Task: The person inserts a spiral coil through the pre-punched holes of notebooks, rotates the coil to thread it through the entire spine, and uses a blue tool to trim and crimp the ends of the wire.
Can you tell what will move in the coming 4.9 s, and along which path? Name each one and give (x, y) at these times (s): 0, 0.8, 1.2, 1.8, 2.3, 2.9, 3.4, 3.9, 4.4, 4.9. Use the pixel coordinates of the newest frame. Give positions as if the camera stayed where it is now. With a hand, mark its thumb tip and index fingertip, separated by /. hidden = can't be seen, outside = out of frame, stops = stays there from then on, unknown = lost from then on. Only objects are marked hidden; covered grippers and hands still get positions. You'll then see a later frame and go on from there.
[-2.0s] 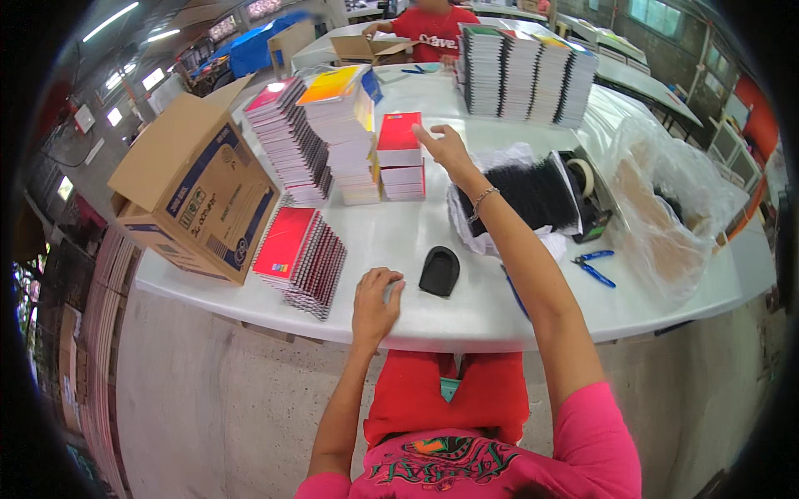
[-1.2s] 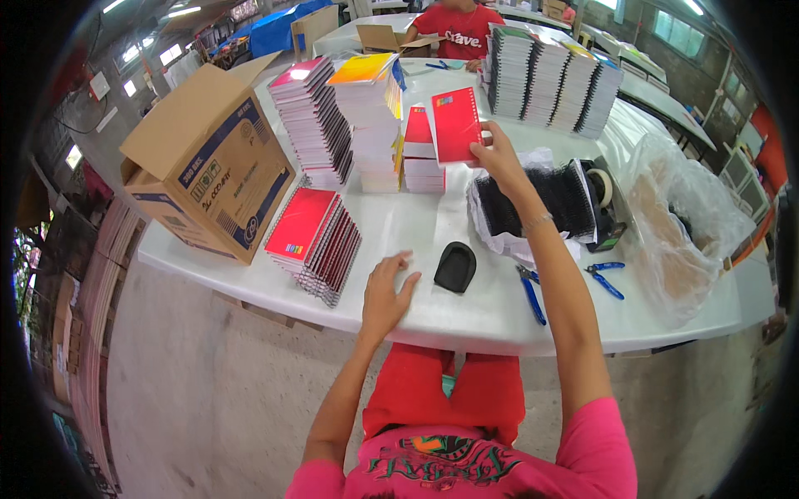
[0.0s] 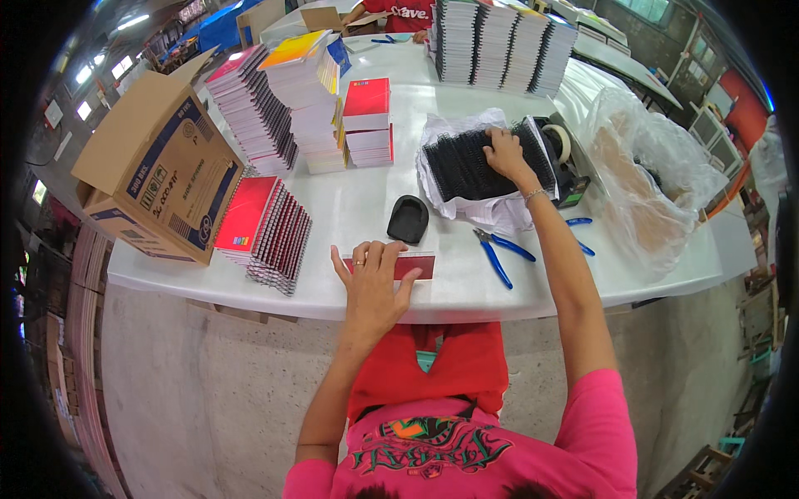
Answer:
black spiral coil: hidden hidden (453, 237) hidden hidden (467, 243) (466, 255) (467, 248) (471, 276) (461, 297)
black rubber pad: (408, 220) (408, 220) (408, 220) (408, 220) (408, 220) (408, 220) (408, 220) (408, 220) (395, 225) (424, 276)
left hand: (411, 272)/(399, 252) (440, 261)/(406, 253) (441, 260)/(408, 252) (441, 267)/(407, 259) (441, 266)/(406, 257) (444, 265)/(407, 257) (441, 265)/(406, 255) (421, 261)/(405, 249) (390, 268)/(373, 247) (406, 280)/(377, 249)
right hand: (482, 149)/(487, 131) (501, 134)/(497, 127) (490, 176)/(481, 168) (481, 220)/(482, 211) (488, 182)/(485, 174) (456, 254)/(451, 240) (457, 257)/(446, 251) (444, 252)/(447, 245) (425, 245)/(422, 231) (463, 274)/(474, 270)

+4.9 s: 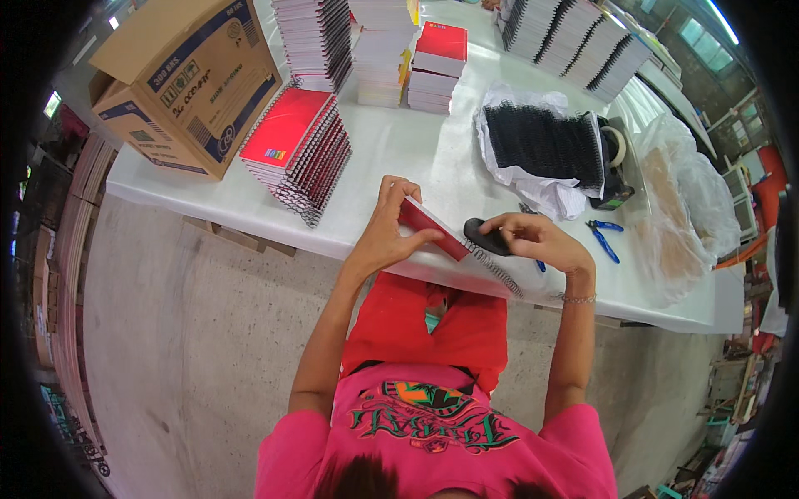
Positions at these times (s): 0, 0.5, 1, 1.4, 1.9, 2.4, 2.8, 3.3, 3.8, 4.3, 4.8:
black spiral coil: (494, 267) (505, 279) (522, 260) (509, 258) (511, 233) (508, 235) (514, 243) (510, 265) (503, 268) (498, 248) (477, 241)
black rubber pad: (488, 236) (477, 225) (495, 225) (521, 195) (508, 198) (508, 198) (508, 198) (503, 205) (506, 228) (491, 224) (472, 212)
left hand: (442, 236)/(417, 196) (446, 237)/(420, 188) (451, 235)/(423, 185) (455, 241)/(425, 207) (457, 231)/(421, 208) (456, 231)/(422, 209) (458, 233)/(424, 210) (450, 233)/(418, 189) (452, 242)/(413, 180) (443, 228)/(419, 180) (435, 226)/(423, 187)
right hand: (508, 244)/(516, 243) (499, 231)/(500, 237) (510, 222)/(500, 218) (526, 216)/(521, 207) (493, 232)/(494, 223) (481, 238)/(486, 229) (483, 240)/(484, 229) (499, 236)/(513, 209) (508, 241)/(511, 238) (501, 234)/(499, 220) (488, 242)/(482, 227)

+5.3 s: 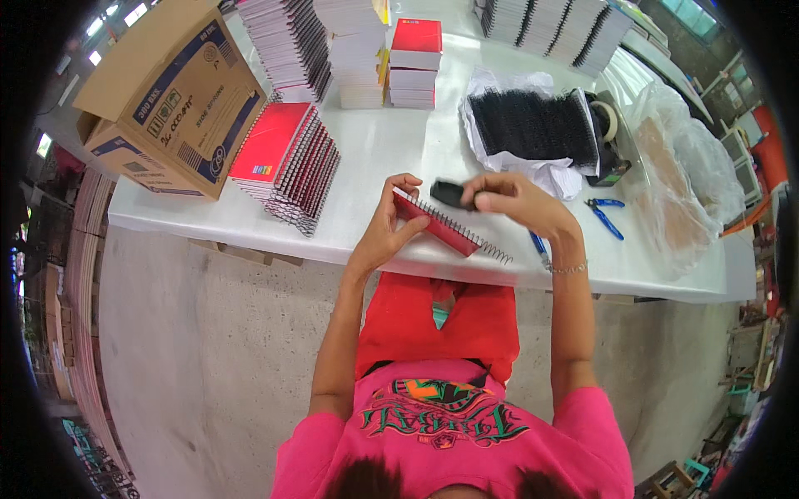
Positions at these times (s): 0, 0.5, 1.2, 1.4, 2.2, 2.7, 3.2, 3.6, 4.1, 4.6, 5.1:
red notebook: (436, 225) (444, 231) (440, 209) (440, 211) (441, 207) (381, 158) (232, 133) (280, 142) (283, 144) (274, 137) (274, 137)
red notebook: (417, 36) (417, 36) (417, 36) (417, 36) (417, 36) (417, 36) (417, 36) (417, 36) (417, 36) (431, 35) (447, 179)
black spiral coil: (457, 226) (459, 232) (450, 199) (450, 201) (448, 194) (375, 131) (250, 108) (300, 143) (302, 141) (294, 139) (294, 139)
black rubber pad: (453, 196) (440, 203) (446, 174) stops
blue-handled pliers: (538, 240) (538, 240) (539, 217) (541, 222) (411, 245) (503, 218) (533, 208) (533, 210) (547, 213) stops
left hand: (428, 221)/(417, 179) (432, 222)/(422, 179) (414, 206)/(406, 199) (417, 208)/(409, 194) (404, 220)/(414, 197) (341, 169)/(331, 144) (249, 61)/(272, 61) (314, 92)/(332, 98) (316, 94)/(336, 102) (319, 73)/(340, 66) (409, 178)/(431, 144)
right hand: (467, 213)/(466, 205) (454, 216)/(456, 207) (529, 223)/(546, 199) (523, 229)/(540, 203) (412, 260)/(421, 233) (495, 226)/(499, 210) (528, 215)/(536, 193) (535, 198)/(540, 183) (467, 81)/(467, 73) (443, 42)/(452, 48) (485, 172)/(481, 154)

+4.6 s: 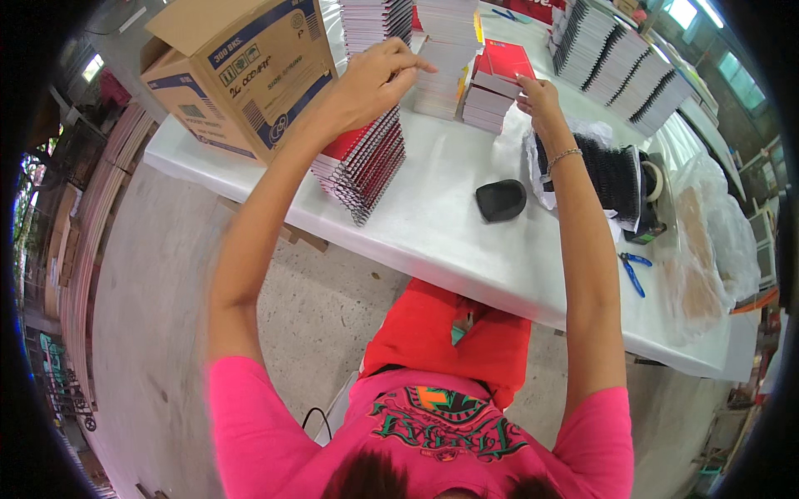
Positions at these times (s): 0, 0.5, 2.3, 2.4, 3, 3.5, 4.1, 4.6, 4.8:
red notebook: (507, 62) (511, 204) (493, 256) (493, 256) (494, 249) (469, 240) (473, 246) stops
black spiral coil: hidden hidden (549, 269) (548, 269) (554, 263) (530, 273) (525, 290) (515, 268) (506, 265)
black rubber pad: (501, 201) (501, 201) (501, 201) (501, 201) (501, 201) (500, 200) (542, 260) (539, 253) (531, 257)
left hand: (407, 73)/(427, 72) (476, 195)/(504, 169) (522, 270)/(498, 249) (521, 270)/(498, 249) (504, 255)/(492, 225) (466, 246)/(446, 213) (482, 261)/(454, 210) (481, 257)/(448, 189) (481, 259)/(454, 190)
right hand: (517, 72)/(522, 79) (538, 205)/(538, 188) (541, 276)/(542, 259) (540, 277)/(540, 260) (538, 262)/(539, 259) (502, 229)/(509, 209) (547, 287)/(551, 268) (558, 277)/(558, 265) (552, 288)/(555, 272)

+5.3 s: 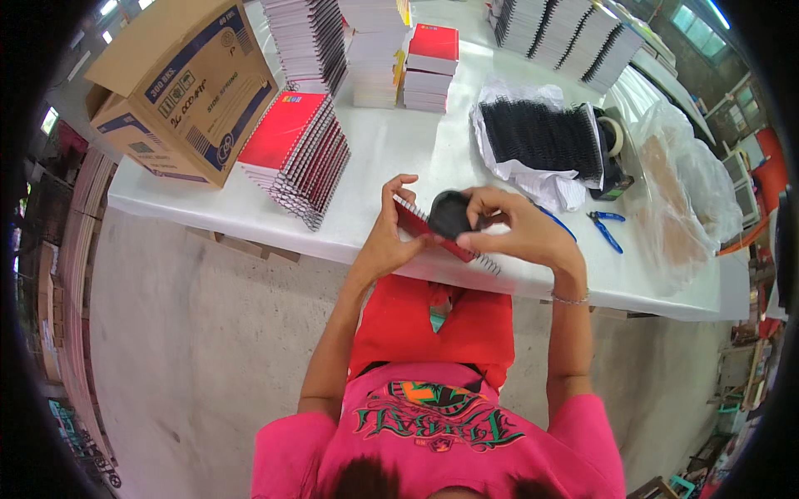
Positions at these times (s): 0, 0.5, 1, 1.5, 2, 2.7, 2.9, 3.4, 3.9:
red notebook: (427, 231) (448, 215) (449, 218) (451, 218) (455, 219) (319, 128) (268, 121) (284, 122) (278, 125)
black spiral coil: (454, 241) (455, 203) (459, 207) (459, 208) (461, 206) (304, 92) (248, 99) (260, 112) (255, 120)
black rubber pad: (452, 216) (471, 191) stops
blue-handled pliers: (557, 222) (540, 210) (540, 238) (426, 246) (424, 252) (541, 222) (538, 215) stops
left hand: (441, 242)/(409, 177) (441, 216)/(412, 184) (428, 216)/(426, 198) (419, 220)/(426, 203) (408, 227)/(420, 209) (271, 130)/(262, 119) (236, 119)/(229, 117) (254, 131)/(251, 136) (241, 167)/(235, 164)
right hand: (465, 241)/(477, 225) (513, 210)/(533, 186) (521, 242)/(545, 224) (423, 267)/(444, 233) (418, 268)/(441, 243) (538, 219)/(545, 203) (535, 173)/(536, 165) (476, 47)/(493, 48) (454, 38)/(456, 49)

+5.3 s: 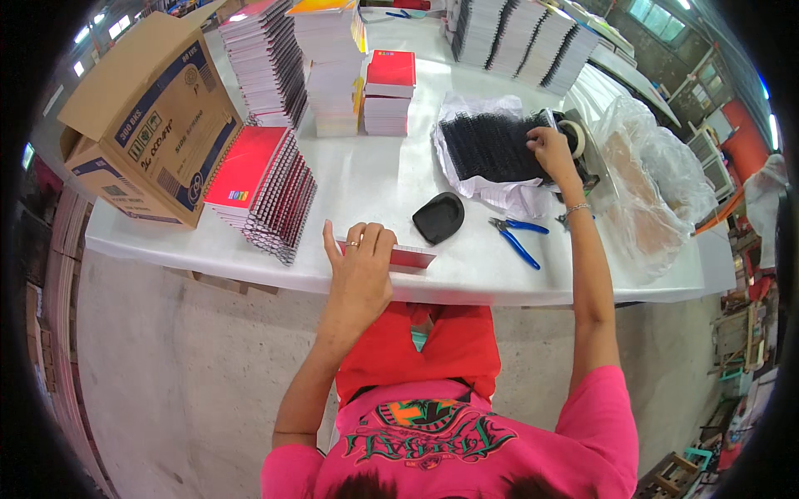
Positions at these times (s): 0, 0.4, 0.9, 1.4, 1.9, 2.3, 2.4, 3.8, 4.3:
red notebook: (397, 257) (398, 255) (397, 254) (396, 252) (393, 253) (374, 253) (378, 254) (403, 256) (405, 259)
black spiral coil: hidden hidden (465, 244) (468, 245) (469, 253) (460, 279) (460, 281) (447, 260) (434, 259)
black rubber pad: (438, 217) (438, 217) (438, 217) (438, 217) (438, 217) (455, 225) (450, 256) (446, 212) (414, 230)
left hand: (383, 264)/(387, 245) (432, 263)/(390, 241) (430, 260)/(390, 245) (424, 256)/(392, 236) (397, 255)/(364, 232) (399, 263)/(356, 221) (404, 264)/(363, 219) (412, 258)/(379, 201) (397, 246)/(390, 209)
right hand: (528, 144)/(529, 134) (477, 221)/(466, 207) (457, 257)/(449, 238) (449, 254)/(448, 241) (441, 251)/(443, 241) (492, 224)/(487, 238) (478, 246)/(481, 257) (457, 220)/(469, 225) (430, 226)/(428, 229)

